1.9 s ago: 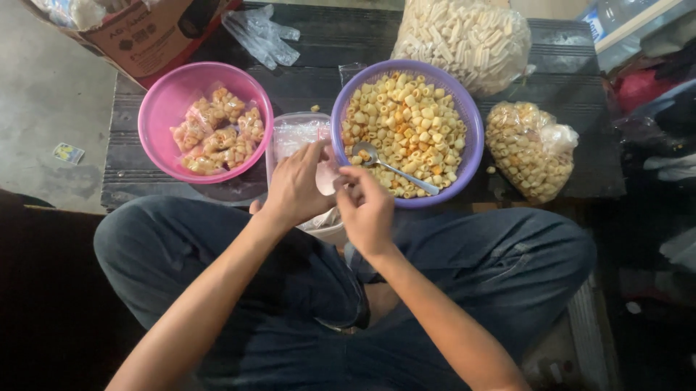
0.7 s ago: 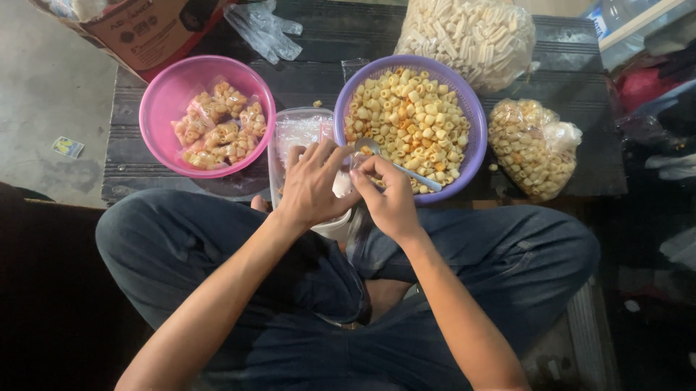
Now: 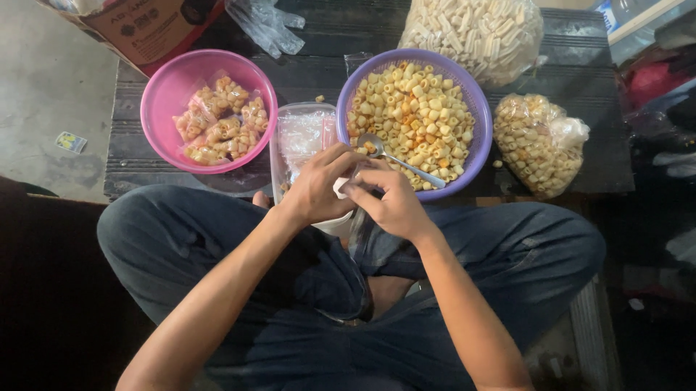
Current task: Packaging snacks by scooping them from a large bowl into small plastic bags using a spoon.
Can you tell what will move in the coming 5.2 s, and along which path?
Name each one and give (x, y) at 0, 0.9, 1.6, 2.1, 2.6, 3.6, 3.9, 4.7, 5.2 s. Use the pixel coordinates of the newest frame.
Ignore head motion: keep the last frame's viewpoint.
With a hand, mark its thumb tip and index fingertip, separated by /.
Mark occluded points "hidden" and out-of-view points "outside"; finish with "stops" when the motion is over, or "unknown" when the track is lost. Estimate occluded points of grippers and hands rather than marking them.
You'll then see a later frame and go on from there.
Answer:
metal spoon: (394, 159) (389, 156) (388, 155) (390, 153) (390, 149) (376, 147) (379, 129) (390, 149) (401, 153)
small clear plastic bag: (346, 182) (330, 151) (321, 141) (319, 150) (322, 151) (336, 148) (333, 140) (313, 133) (328, 145)
left hand: (362, 188)/(368, 162) (341, 154)/(351, 149) (347, 153)/(345, 127) (333, 157)/(328, 142) (336, 156)/(329, 144) (348, 154)/(337, 141) (374, 141)/(360, 133) (337, 131)/(324, 124) (339, 146)/(333, 137)
right hand: (346, 186)/(351, 199) (396, 154)/(400, 149) (400, 165)/(403, 160) (401, 160)/(399, 163) (399, 159)/(395, 159) (400, 166)/(384, 158) (407, 154)/(393, 144) (399, 159)/(393, 159) (415, 167)/(406, 159)

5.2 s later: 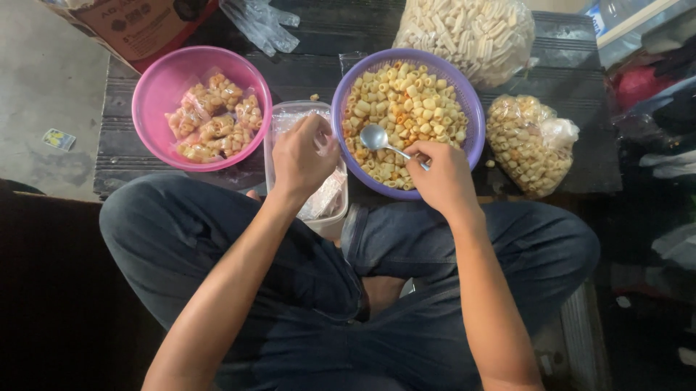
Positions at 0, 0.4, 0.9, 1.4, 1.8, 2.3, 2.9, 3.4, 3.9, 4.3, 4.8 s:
metal spoon: (396, 150) (395, 153) (405, 146) (398, 151) (394, 155) (392, 163) (390, 151) (374, 123) (379, 148) (384, 150) (371, 124)
small clear plastic bag: (323, 141) (319, 141) (321, 141) (319, 140) (320, 141) (321, 141) (325, 145) (320, 136) (302, 127) (317, 140) (315, 131)
left hand: (334, 143)/(328, 134) (331, 145)/(324, 136) (332, 146)/(325, 139) (331, 147)/(325, 137) (331, 147)/(324, 139) (331, 145)/(326, 139) (332, 147)/(328, 140) (349, 138)/(340, 130) (332, 121)/(317, 117) (330, 139)/(325, 134) (350, 136)/(340, 128)
right hand: (410, 164)/(402, 156) (417, 175)/(406, 170) (429, 168)/(415, 163) (417, 170)/(406, 164) (413, 166)/(402, 161) (407, 171)/(397, 167) (408, 163)/(393, 154) (407, 145)/(383, 134) (393, 159)/(383, 156) (403, 163)/(390, 152) (402, 147)/(381, 134)

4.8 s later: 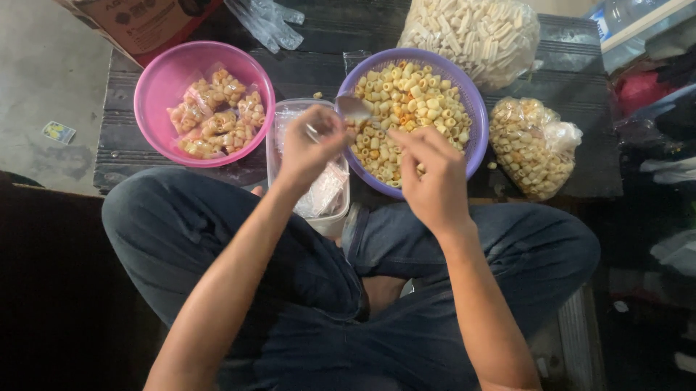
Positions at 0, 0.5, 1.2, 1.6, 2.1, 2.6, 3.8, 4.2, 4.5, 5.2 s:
metal spoon: (376, 124) (381, 137) (387, 154) (392, 144) (391, 118) (401, 151) (398, 156) (396, 144) (385, 147) (407, 141)
small clear plastic bag: (320, 130) (301, 123) (319, 136) (332, 142) (322, 130) (307, 124) (326, 140) (347, 142) (355, 140) (331, 125)
left hand: (354, 135)/(345, 127) (330, 119)/(316, 112) (332, 136)/(329, 128) (342, 143)/(339, 136) (362, 126)/(349, 123) (335, 120)/(324, 114) (341, 139)/(337, 133) (354, 139)/(353, 129) (366, 151)/(363, 128) (369, 120)/(353, 111)
right hand: (407, 148)/(386, 135) (397, 159)/(386, 149) (401, 161)/(389, 156) (415, 160)/(400, 148) (420, 146)/(397, 134) (419, 170)/(410, 169) (415, 165)/(404, 160) (422, 160)/(406, 149) (409, 162)/(392, 153) (426, 159)/(414, 150)

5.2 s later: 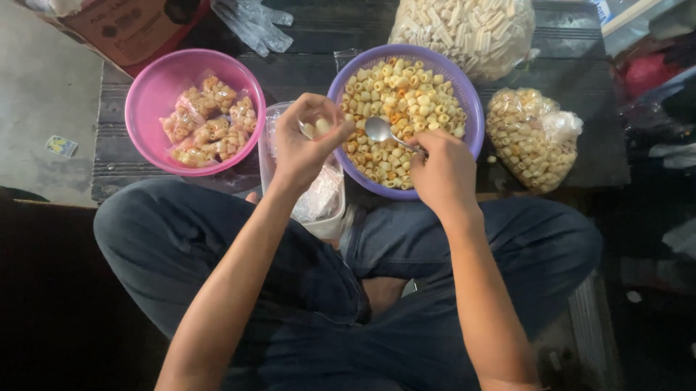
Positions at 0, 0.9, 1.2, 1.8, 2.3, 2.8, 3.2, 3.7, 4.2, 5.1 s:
metal spoon: (398, 140) (401, 147) (389, 155) (392, 158) (391, 150) (366, 154) (356, 160) (361, 153) (395, 92) (368, 102)
small clear plastic bag: (316, 128) (340, 142) (318, 136) (315, 142) (324, 149) (342, 158) (341, 161) (339, 159) (339, 158) (353, 158)
left hand: (355, 121)/(338, 113) (380, 137)/(364, 130) (350, 119)/(334, 116) (344, 135)/(328, 123) (339, 144)/(336, 139) (357, 159)/(355, 138) (364, 155)/(358, 126) (360, 156)/(347, 125) (370, 158)/(343, 107) (382, 166)/(373, 137)
right hand: (419, 157)/(406, 148) (420, 163)/(407, 159) (405, 168)/(396, 164) (405, 167)/(396, 161) (416, 164)/(404, 157) (395, 161)/(387, 169) (392, 168)/(385, 176) (402, 160)/(397, 173) (387, 135)/(395, 139) (362, 143)/(370, 149)

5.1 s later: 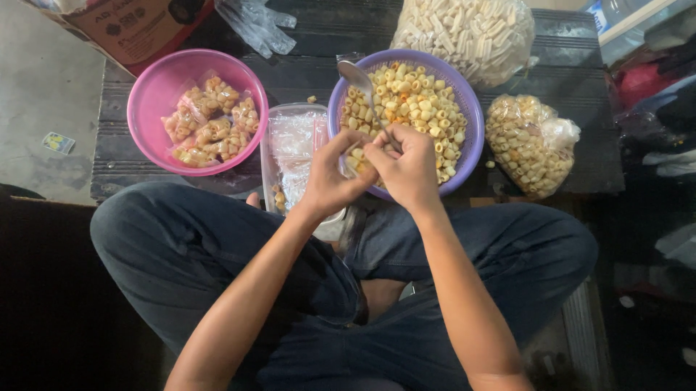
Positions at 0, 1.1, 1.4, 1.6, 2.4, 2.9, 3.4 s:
metal spoon: (372, 106) (394, 140) (393, 154) (383, 154) (381, 151) (387, 152) (384, 143)
small clear plastic bag: (357, 161) (341, 135) (336, 137) (313, 139) (315, 146) (343, 150) (346, 148)
left hand: (385, 169)/(377, 141) (377, 131)/(360, 129) (371, 132)/(354, 131) (343, 128)/(329, 128) (331, 143)/(326, 137) (350, 152)/(341, 135) (363, 148)/(351, 129)
right hand: (365, 147)/(373, 152) (405, 152)/(404, 153) (402, 170)/(396, 165) (394, 166)/(383, 164) (401, 161)/(383, 153) (412, 167)/(390, 154) (417, 155)/(398, 145)

